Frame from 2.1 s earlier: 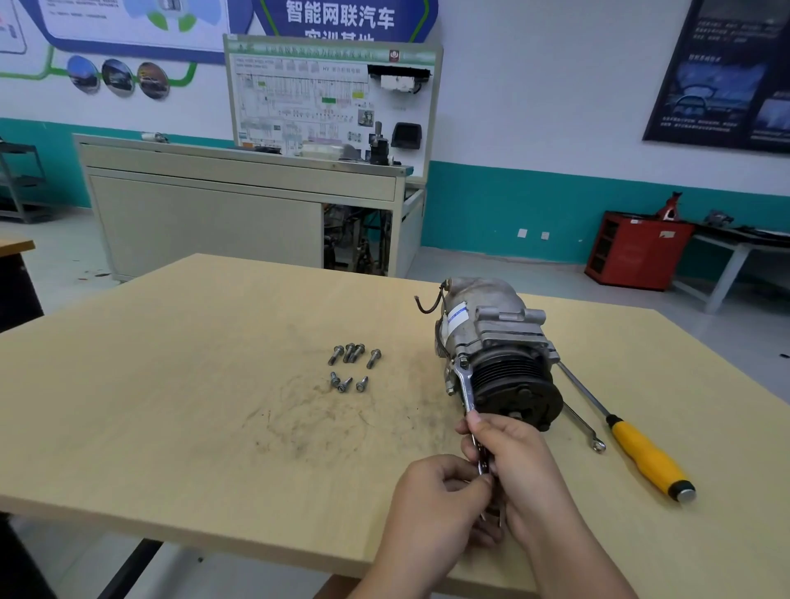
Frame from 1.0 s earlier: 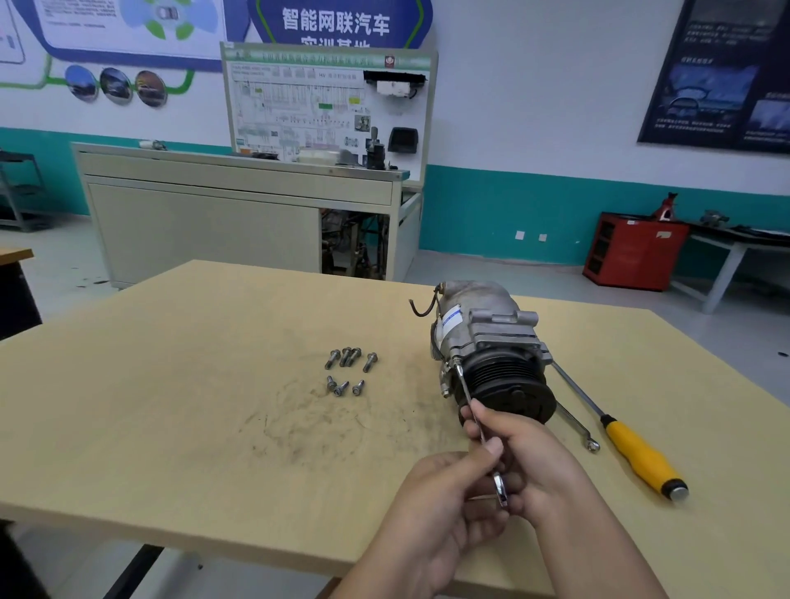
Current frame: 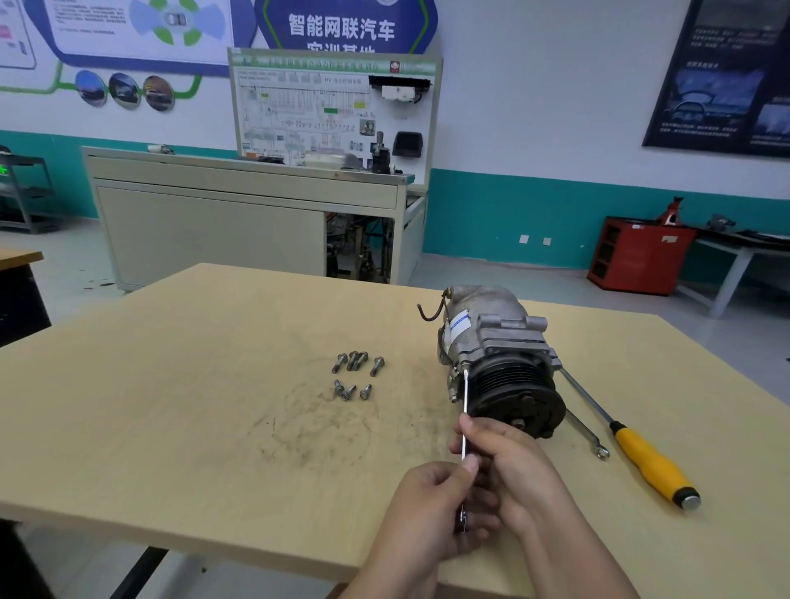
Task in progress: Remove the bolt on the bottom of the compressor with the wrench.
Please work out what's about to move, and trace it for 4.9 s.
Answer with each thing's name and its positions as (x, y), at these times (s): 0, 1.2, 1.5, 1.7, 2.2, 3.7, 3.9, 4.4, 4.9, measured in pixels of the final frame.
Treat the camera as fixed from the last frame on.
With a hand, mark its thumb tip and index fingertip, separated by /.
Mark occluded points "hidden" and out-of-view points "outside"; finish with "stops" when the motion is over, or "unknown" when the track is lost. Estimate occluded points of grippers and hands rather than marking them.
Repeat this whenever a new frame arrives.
silver open-end wrench: (464, 446) (477, 440) (468, 438) (467, 444) (469, 449) (477, 448) (471, 447) (464, 438) (481, 454)
left hand: (474, 454)/(489, 477) (478, 434)/(507, 465) (470, 443)/(490, 471) (465, 452)/(484, 473) (473, 460)/(492, 494) (482, 455)/(501, 488) (476, 454)/(495, 485) (464, 444)/(485, 476) (430, 393)/(446, 388)
right hand: (452, 419)/(451, 433) (458, 410)/(468, 431) (455, 411)/(456, 429) (460, 416)/(446, 430) (457, 418)/(467, 440) (461, 417)/(458, 436) (457, 416)/(452, 432) (458, 407)/(435, 417) (460, 414)/(458, 428)

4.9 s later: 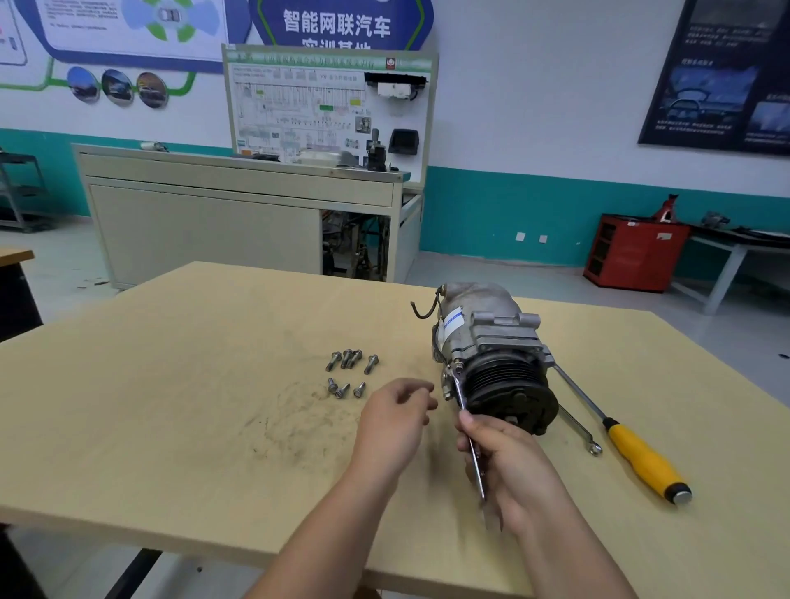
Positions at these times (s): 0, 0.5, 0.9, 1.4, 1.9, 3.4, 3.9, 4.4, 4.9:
silver open-end wrench: (474, 452) (491, 463) (482, 475) (483, 478) (534, 467) (599, 415) (589, 396) (568, 381) (555, 412)
grey compressor with black pulley: (492, 353) (492, 353) (492, 353) (492, 353) (492, 353) (512, 367) (509, 362) (482, 359) (463, 357)
short brownish hex bolt: (458, 366) (462, 366) (385, 370) (318, 385) stops
left hand: (423, 391)/(439, 386) (463, 364)/(461, 376) (383, 377)/(385, 383) (316, 379)/(311, 382) (311, 374)/(304, 360) (501, 308)/(471, 339) (533, 308)/(483, 316) (467, 294)/(452, 340) (437, 285)/(428, 329)
right hand: (453, 412)/(451, 426) (463, 429)/(478, 453) (455, 446)/(466, 461) (458, 445)/(459, 458) (518, 431)/(509, 442) (561, 352)/(552, 400) (544, 341)/(543, 393) (534, 334)/(531, 383) (528, 361)/(510, 383)

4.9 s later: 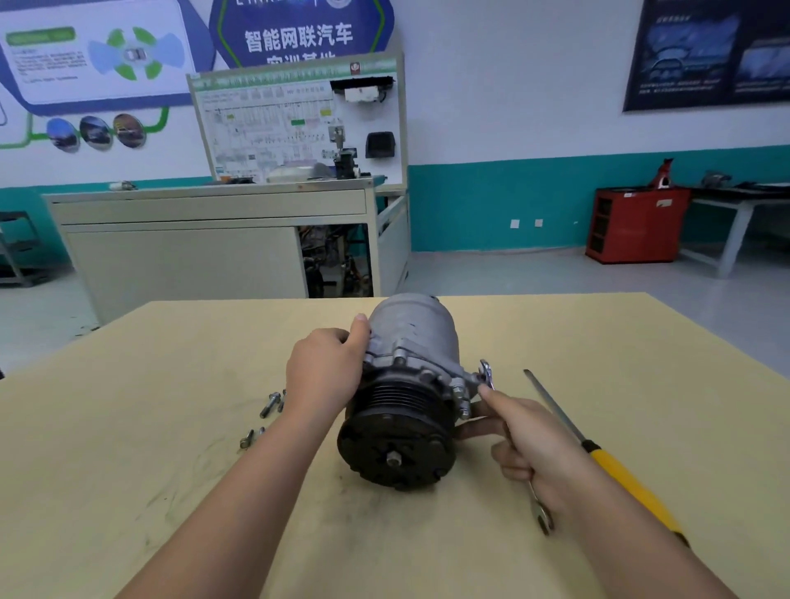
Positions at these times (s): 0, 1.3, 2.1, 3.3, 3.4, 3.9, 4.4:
silver open-end wrench: (513, 445) (486, 457) (475, 447) (451, 429) (449, 435) (425, 441) (458, 448)
left hand: (358, 308)/(356, 360) (324, 349)/(349, 366) (494, 466)/(500, 525) (466, 426)/(490, 463) (449, 422)/(472, 476) (433, 444)/(453, 479) (474, 451)/(521, 492)
right hand: (478, 385)/(460, 413) (460, 411)/(445, 432) (446, 393)/(435, 423) (430, 390)/(434, 419) (421, 395)/(434, 429) (431, 409)/(402, 424) (438, 404)/(440, 435)

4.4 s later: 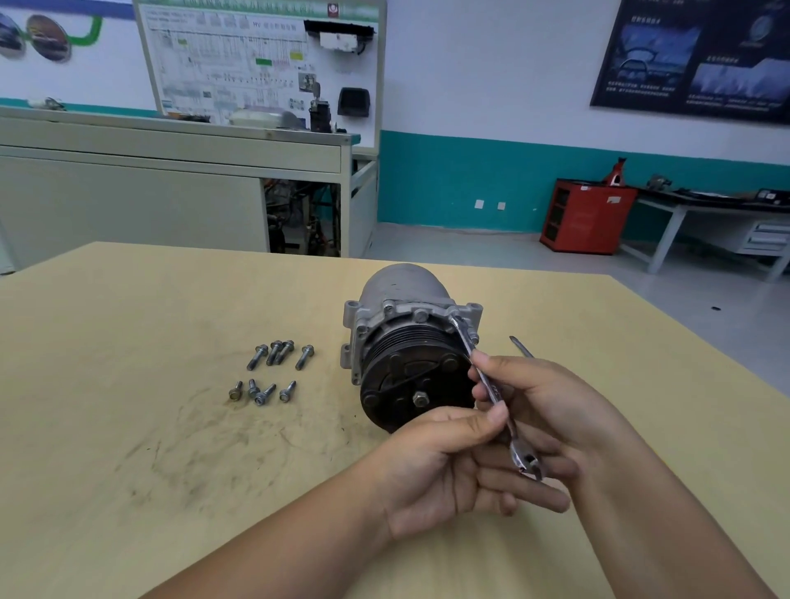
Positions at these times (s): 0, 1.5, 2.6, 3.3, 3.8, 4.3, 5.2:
silver open-end wrench: (494, 395) (467, 391) (490, 399) (467, 386) (481, 402) (487, 399) (464, 381)
left hand: (525, 395)/(562, 435) (492, 383)/(501, 435) (513, 403)/(554, 422) (476, 369)/(506, 417) (506, 399)/(534, 421) (510, 398)/(548, 418) (478, 372)/(511, 409)
right hand: (464, 355)/(468, 385) (439, 351)/(456, 387) (476, 365)/(452, 379) (437, 345)/(462, 394) (463, 357)/(454, 385) (475, 368)/(447, 376) (461, 355)/(428, 367)

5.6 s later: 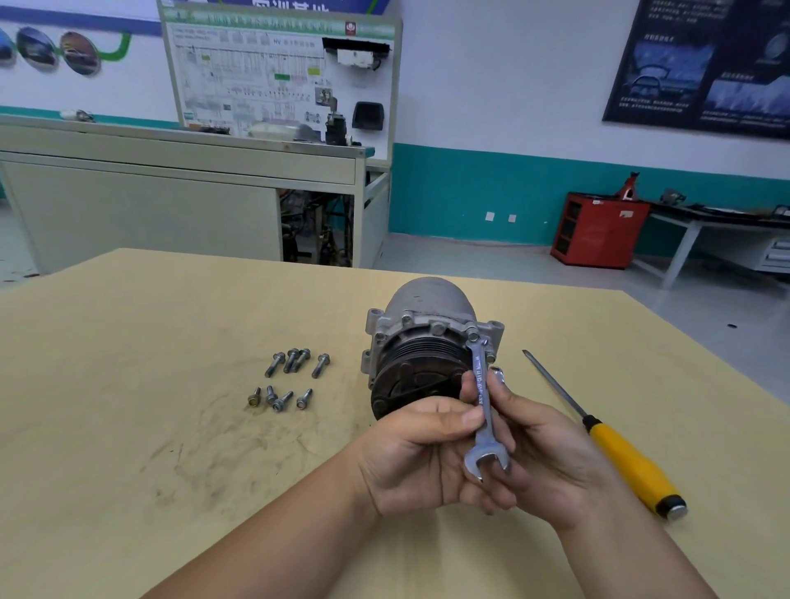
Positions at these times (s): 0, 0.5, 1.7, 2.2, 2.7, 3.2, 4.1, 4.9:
silver open-end wrench: (483, 403) (491, 421) hidden hidden hidden hidden (463, 404) (466, 413)
left hand: (503, 397)/(532, 425) (523, 410)/(558, 462) unknown
right hand: (481, 378)/(453, 384) (467, 385)/(471, 405) unknown

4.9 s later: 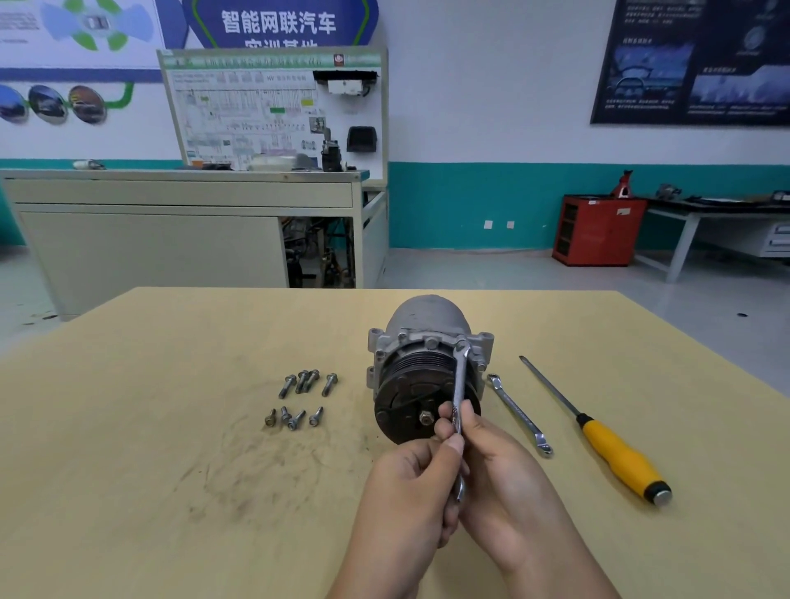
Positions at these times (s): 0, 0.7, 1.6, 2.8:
silver open-end wrench: (458, 417) (456, 412) (460, 414) (467, 401)
left hand: (457, 435)/(463, 483) (449, 426)/(472, 468) (468, 428)/(477, 481) (483, 400)/(504, 443)
right hand: (452, 399)/(429, 408) (453, 393)/(427, 402) (450, 384)/(436, 410) (448, 375)/(464, 417)

